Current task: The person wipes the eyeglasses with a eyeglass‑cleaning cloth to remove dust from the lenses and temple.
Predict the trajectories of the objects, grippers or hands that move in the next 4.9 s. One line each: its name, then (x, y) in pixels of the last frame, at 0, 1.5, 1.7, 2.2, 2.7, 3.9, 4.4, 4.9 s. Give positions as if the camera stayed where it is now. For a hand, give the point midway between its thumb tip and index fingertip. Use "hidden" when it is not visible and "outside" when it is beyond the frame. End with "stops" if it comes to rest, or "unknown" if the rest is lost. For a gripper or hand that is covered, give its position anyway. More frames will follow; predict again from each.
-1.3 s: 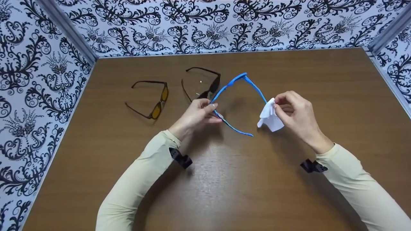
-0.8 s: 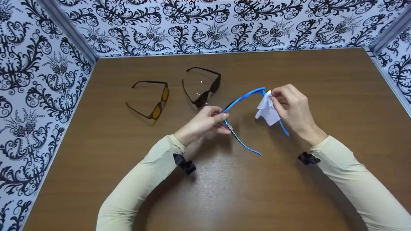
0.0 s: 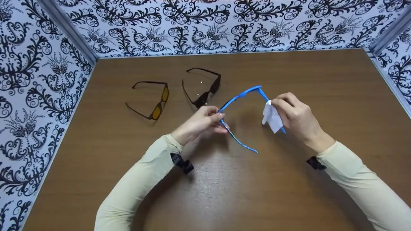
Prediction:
blue-framed sunglasses: (239, 96) (240, 91) (242, 91) (237, 88) (227, 85) (235, 87) (237, 88) (234, 77)
white cleaning cloth: (272, 117) (234, 118) (234, 117) (244, 128) (263, 139) (230, 128) (242, 139) (282, 124)
left hand: (225, 119) (231, 112) (233, 112) (228, 112) (218, 108) (229, 114) (230, 113) (224, 101)
right hand: (274, 106) (237, 109) (238, 106) (243, 118) (260, 129) (231, 120) (241, 127) (284, 118)

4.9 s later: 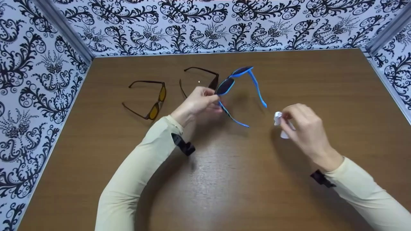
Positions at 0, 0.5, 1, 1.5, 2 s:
blue-framed sunglasses: (232, 76) (254, 70) (267, 99) (259, 103) (256, 102)
white cleaning cloth: (281, 124) (290, 127) (290, 130) (282, 125) (246, 119)
left hand: (222, 101) (237, 90) (243, 103) (237, 104) (223, 92)
right hand: (283, 118) (299, 117) (298, 120) (291, 116) (249, 118)

